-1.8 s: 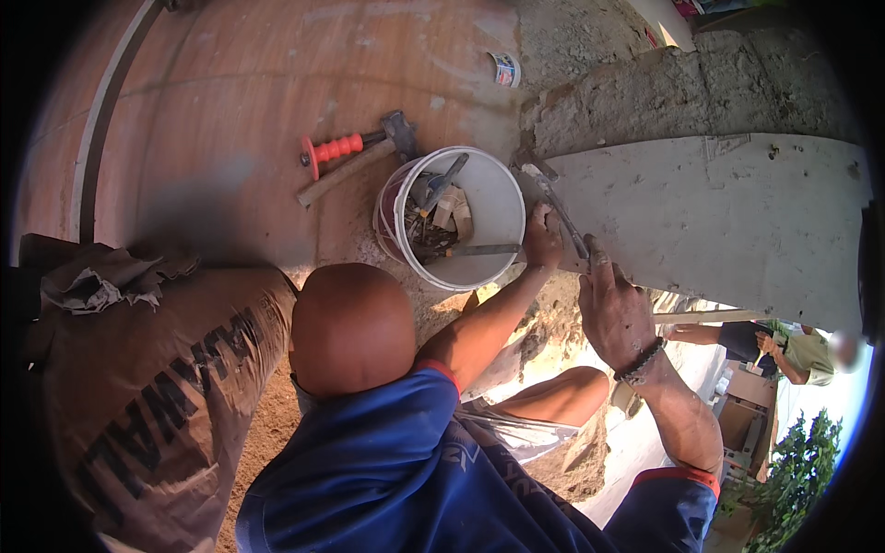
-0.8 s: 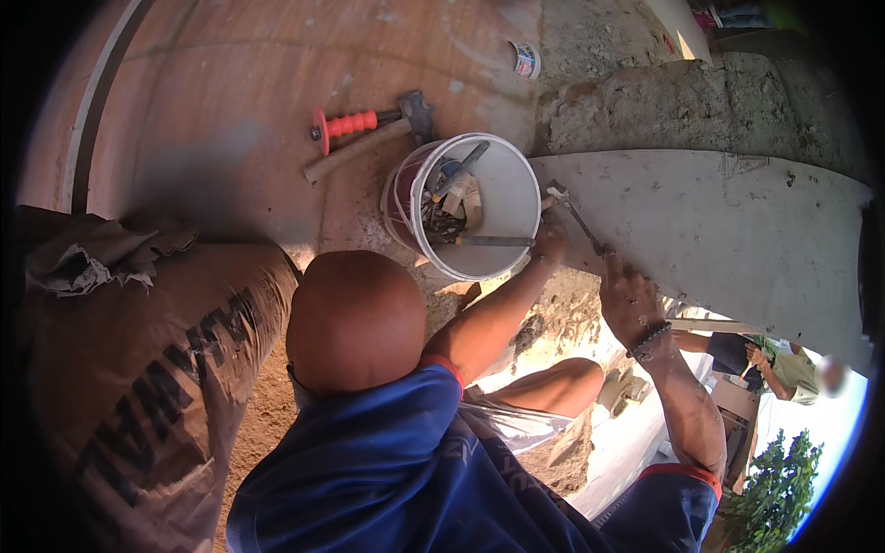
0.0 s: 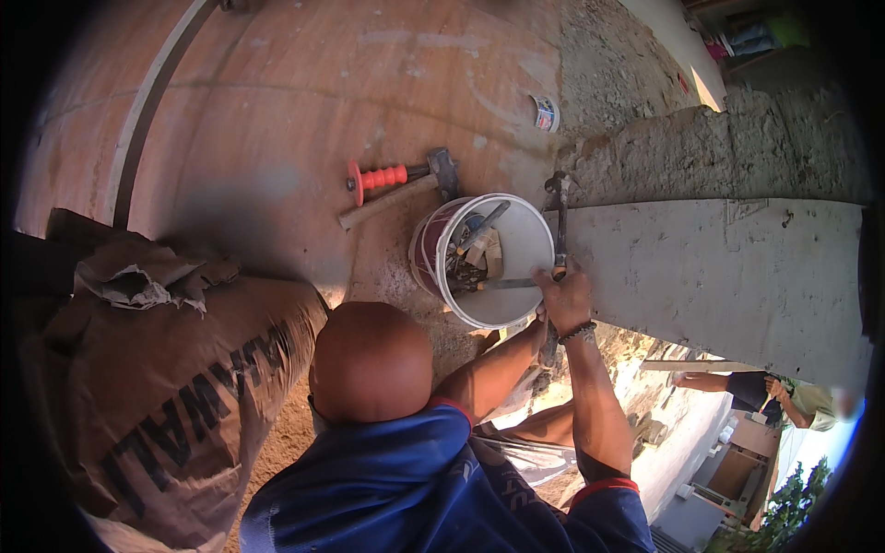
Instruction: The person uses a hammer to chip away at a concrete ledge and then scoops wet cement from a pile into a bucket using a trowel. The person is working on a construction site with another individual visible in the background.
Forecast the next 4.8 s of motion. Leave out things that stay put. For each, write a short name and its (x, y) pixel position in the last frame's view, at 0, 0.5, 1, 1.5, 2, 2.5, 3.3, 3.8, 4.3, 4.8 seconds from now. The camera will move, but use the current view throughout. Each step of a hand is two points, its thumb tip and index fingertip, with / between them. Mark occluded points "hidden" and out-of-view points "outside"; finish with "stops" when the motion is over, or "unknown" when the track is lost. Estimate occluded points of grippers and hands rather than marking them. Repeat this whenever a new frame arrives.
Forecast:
metal claw hammer: (561, 228) (576, 210) (559, 108) (582, 270) (583, 275) (539, 273) (544, 288) (600, 296) (576, 293) (591, 291)
white paint bucket with purple label, holding tools: (487, 260) (473, 205) (449, 129) (460, 134) stops
left hand: (555, 286)/(560, 273) (548, 290)/(554, 274) (545, 279)/(551, 258) (551, 278)/(557, 253) (554, 283)/(558, 254) (549, 277)/(550, 252) (542, 272)/(546, 246) (565, 289)/(564, 266) (554, 284)/(555, 258) (554, 279)/(555, 257)
right hand: (536, 270)/(550, 267) (537, 236)/(543, 235) (548, 145)/(554, 151) (609, 326)/(616, 310) (612, 319)/(617, 298) (577, 330)/(588, 314) (584, 344)/(593, 329) (615, 346)/(624, 336) (596, 350)/(609, 343) (601, 338)/(610, 335)

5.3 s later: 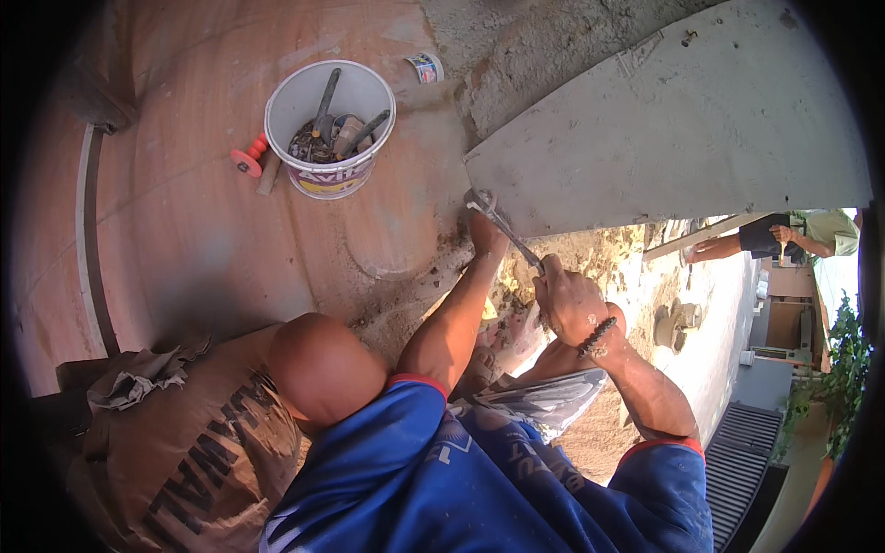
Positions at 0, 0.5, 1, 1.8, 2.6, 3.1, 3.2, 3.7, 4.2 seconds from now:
metal claw hammer: (512, 236) (514, 311) (519, 317) (502, 306) (509, 300) (503, 300) (504, 301) (586, 249) (596, 212)
left hand: (495, 220)/(492, 196) (456, 194)/(447, 177) (497, 156)/(493, 151) (509, 38)/(477, 29) (657, 36)/(632, 7) (653, 17)/(635, 9) (646, 20)/(619, 11) (598, 201)/(582, 199) (601, 214)/(588, 211)
right hand: (541, 282)/(552, 274) (527, 360)/(528, 348) (519, 363)/(514, 357) (504, 354)/(503, 346) (505, 341)/(504, 339) (502, 341)/(500, 338) (503, 342)/(501, 340) (556, 252)/(565, 245) (573, 219)/(571, 212)

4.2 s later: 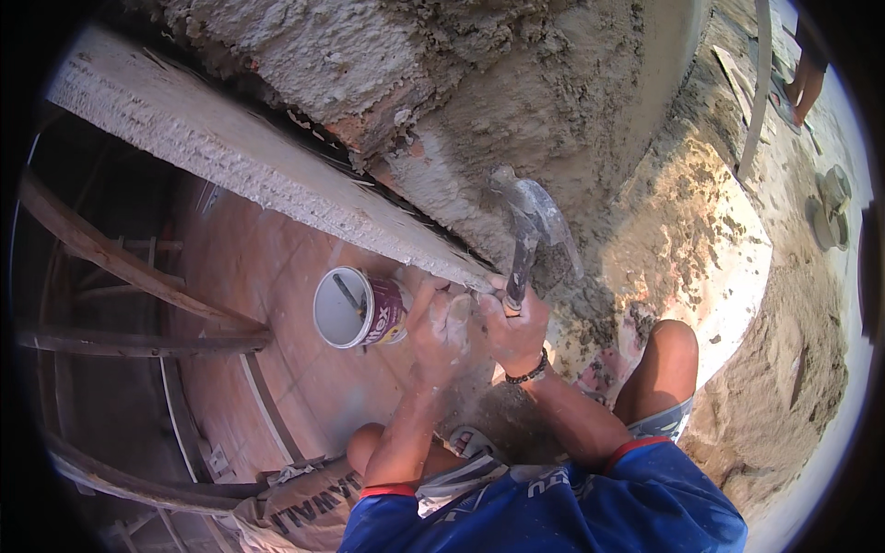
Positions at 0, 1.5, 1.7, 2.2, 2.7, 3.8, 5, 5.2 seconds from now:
metal claw hammer: (523, 260) (556, 255) (554, 246) (511, 265) (525, 259) (420, 265) (394, 336) (406, 274)
long metal nail: hidden (410, 263) (414, 217) hidden hidden (476, 195) hidden hidden
left hand: (466, 295)/(462, 296) (404, 276)/(398, 256) (405, 251)/(399, 229) (371, 250)/(370, 239) (405, 242)/(399, 234) (472, 204)/(450, 198) (473, 206)/(448, 189) (475, 194)/(440, 186)
right hand: (484, 296)/(493, 283) (507, 283)/(513, 277) (508, 284)/(518, 274) (478, 299)/(490, 286) (484, 297)/(495, 284) (452, 293)/(410, 255) (387, 372)/(342, 339) (423, 336)/(376, 307)

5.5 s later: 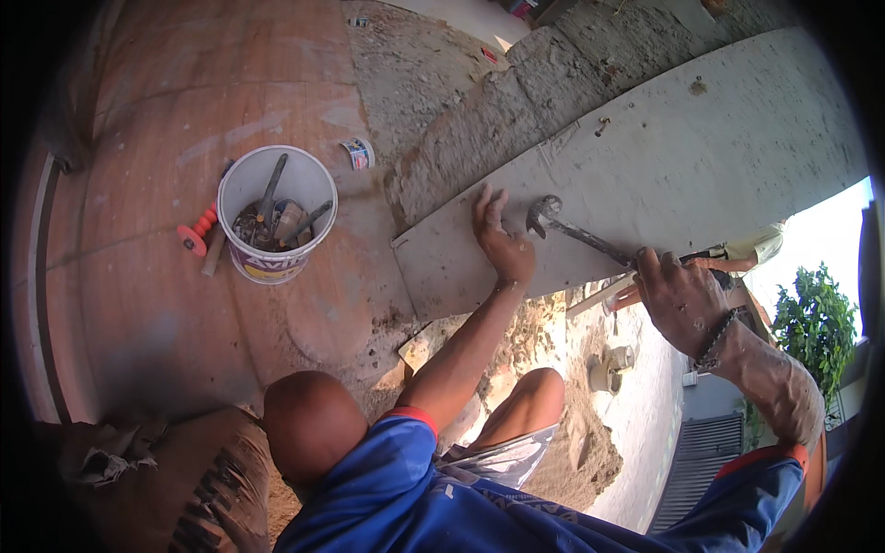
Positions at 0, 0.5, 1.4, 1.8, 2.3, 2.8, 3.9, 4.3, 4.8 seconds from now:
metal claw hammer: (588, 239) (551, 295) (578, 256) (561, 283) (567, 281) (532, 309) (375, 203) (331, 210) (315, 223)
left hand: (507, 234)/(507, 200) (493, 235)/(492, 199) (494, 239)/(496, 203) (487, 236)/(486, 201) (497, 230)/(496, 196) (489, 238)/(490, 201) (538, 233)/(533, 213) (487, 238)/(471, 212) (466, 214)/(454, 194)
right hand: (643, 283)/(641, 256) (623, 333)/(628, 310) (631, 305)/(636, 291) (625, 328)/(636, 309) (623, 317)/(634, 301) (620, 316)/(635, 307) (323, 212)/(320, 205) (291, 224)/(290, 213) (551, 422)/(563, 406)

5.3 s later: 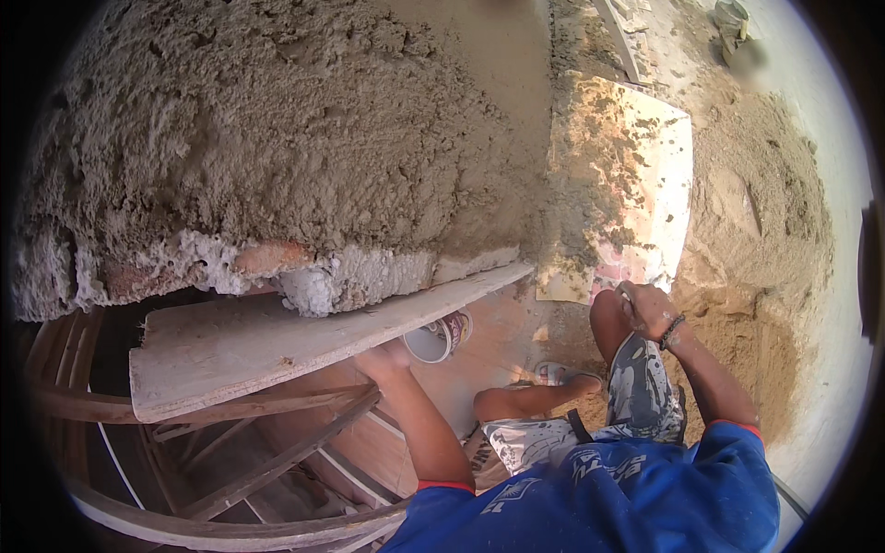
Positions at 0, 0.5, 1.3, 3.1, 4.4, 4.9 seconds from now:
left hand: (343, 321)/(345, 297) (330, 305)/(350, 286) (460, 411)/(461, 407) (574, 468)/(577, 468) (519, 470)/(525, 467) (517, 463)/(523, 461)
right hand: (629, 304)/(625, 295) (700, 347)/(699, 348) (738, 296)/(728, 295) (714, 233)/(714, 232) (719, 383)/(715, 364) (726, 405)/(725, 385)

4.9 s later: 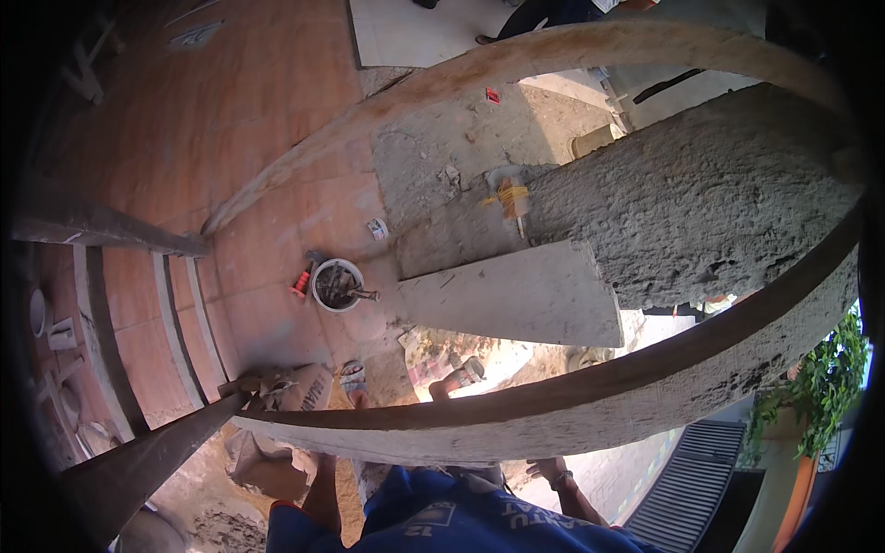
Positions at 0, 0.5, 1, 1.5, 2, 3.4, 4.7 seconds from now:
left hand: (321, 432)/(320, 433) (327, 408)/(320, 410) (298, 396)/(292, 396) (328, 358)/(321, 353) (459, 393)/(451, 395) (533, 479)/(528, 477) (608, 427)/(600, 423)
right hand: (535, 454)/(531, 450) (538, 456)/(536, 441) (483, 465)/(481, 458) (473, 491)/(468, 486) (473, 532)/(470, 527) outside (651, 417)/(649, 418)

